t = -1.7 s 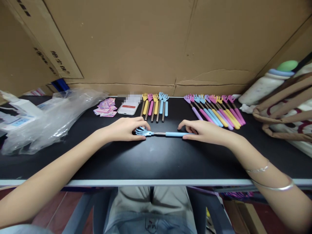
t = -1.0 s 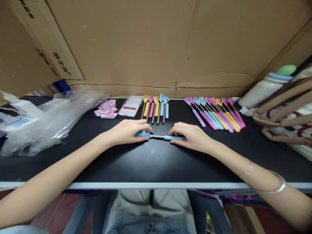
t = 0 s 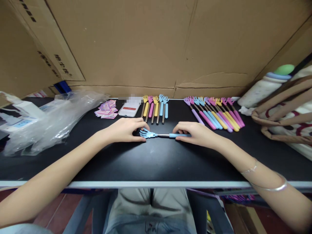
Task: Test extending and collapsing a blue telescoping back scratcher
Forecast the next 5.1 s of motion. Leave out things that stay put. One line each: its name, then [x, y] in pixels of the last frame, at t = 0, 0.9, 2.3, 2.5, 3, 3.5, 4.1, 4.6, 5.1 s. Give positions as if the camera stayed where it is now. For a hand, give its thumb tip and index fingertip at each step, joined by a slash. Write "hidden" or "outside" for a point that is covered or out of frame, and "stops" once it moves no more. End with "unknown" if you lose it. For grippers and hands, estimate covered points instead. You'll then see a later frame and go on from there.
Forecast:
blue telescoping back scratcher: [165, 135] [165, 135] [168, 115] [169, 114] [174, 116] [172, 113] [166, 126] [165, 136] [165, 127]
left hand: [146, 140]/[147, 131] [147, 139]/[147, 131] [119, 113]/[113, 115] [109, 112]/[103, 113] [100, 114]/[95, 114] [99, 110]/[93, 110] [144, 124]/[136, 126] [162, 135]/[153, 137] [130, 126]/[122, 126]
right hand: [176, 138]/[175, 135] [178, 136]/[178, 134] [215, 119]/[212, 116] [226, 118]/[224, 114] [247, 120]/[244, 116] [244, 121]/[237, 116] [188, 127]/[189, 129] [170, 136]/[170, 137] [196, 129]/[197, 130]

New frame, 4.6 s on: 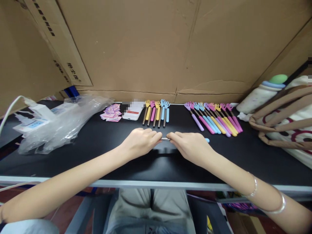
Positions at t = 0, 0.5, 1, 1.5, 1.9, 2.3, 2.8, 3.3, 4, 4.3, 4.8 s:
blue telescoping back scratcher: [166, 139] [166, 130] [174, 122] [174, 122] [170, 119] [171, 124] [169, 129] [164, 132] [169, 122] [172, 122] [172, 119]
left hand: [163, 138]/[155, 140] [134, 129]/[126, 129] [115, 120]/[109, 120] [105, 119]/[103, 117] [102, 114]/[100, 116] [144, 123]/[138, 125] [143, 127]/[138, 131] [155, 130]/[150, 132] [122, 119]/[114, 119] [104, 117]/[96, 120] [99, 115]/[94, 116]
right hand: [171, 139]/[171, 140] [195, 133]/[196, 134] [236, 126]/[231, 125] [242, 128]/[242, 126] [239, 126]/[236, 126] [198, 127]/[200, 129] [192, 130]/[196, 132] [171, 134]/[174, 134] [211, 125]/[215, 126] [235, 126]/[237, 127] [240, 126]/[245, 127]

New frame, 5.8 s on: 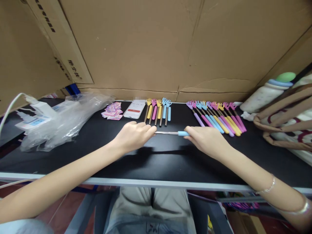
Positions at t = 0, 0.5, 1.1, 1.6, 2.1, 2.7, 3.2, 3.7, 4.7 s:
blue telescoping back scratcher: [171, 133] [168, 136] [169, 125] [171, 119] [175, 118] [176, 114] [174, 114] [173, 119] [164, 114]
left hand: [151, 129]/[145, 133] [162, 133]/[156, 136] [136, 122]/[128, 123] [117, 114]/[109, 116] [110, 112]/[103, 114] [107, 110]/[100, 112] [101, 108]/[100, 105] [94, 106]/[93, 105] [112, 103]/[112, 100]
right hand: [186, 133]/[192, 136] [168, 137]/[171, 136] [198, 127]/[205, 128] [223, 120]/[227, 122] [244, 119]/[244, 121] [247, 119]/[248, 121] [237, 123]/[240, 122] [253, 121]/[259, 121] [228, 112]/[226, 110]

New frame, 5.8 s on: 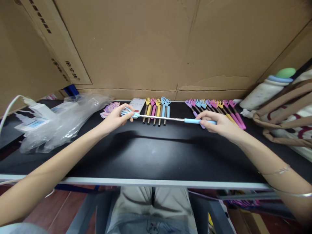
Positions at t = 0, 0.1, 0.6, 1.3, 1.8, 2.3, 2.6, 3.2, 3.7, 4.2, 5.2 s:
blue telescoping back scratcher: [167, 118] [168, 119] [166, 123] [162, 124] [161, 125] [168, 117] [171, 118] [169, 119] [166, 129] [165, 130] [173, 112]
left hand: [137, 113]/[134, 113] [138, 115]/[135, 115] [150, 117]/[145, 118] [150, 127]/[151, 125] [150, 124]/[147, 126] [124, 116]/[121, 119] [115, 118]/[113, 120] [120, 118]/[117, 118] [154, 127]/[148, 129] [153, 129]/[146, 129] [109, 113]/[103, 114]
right hand: [198, 121]/[198, 122] [196, 120]/[197, 122] [182, 122]/[184, 125] [176, 125]/[175, 124] [170, 128]/[172, 127] [212, 119]/[211, 119] [229, 118]/[224, 118] [216, 121]/[211, 119] [174, 131]/[176, 130] [174, 131]/[180, 131] [236, 116]/[236, 111]

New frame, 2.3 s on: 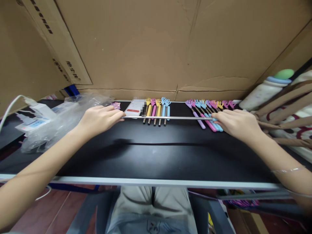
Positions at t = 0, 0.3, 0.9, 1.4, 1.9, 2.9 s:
blue telescoping back scratcher: [169, 118] [171, 118] [169, 119] [166, 129] [165, 130] [174, 113]
left hand: [125, 116]/[121, 119] [116, 118]/[114, 120] [121, 118]/[118, 118] [155, 127]/[148, 129] [154, 129]/[146, 129] [110, 113]/[103, 114]
right hand: [212, 119]/[211, 120] [229, 119]/[224, 118] [215, 122]/[211, 120] [175, 131]/[176, 130] [174, 131]/[180, 131] [235, 117]/[236, 112]

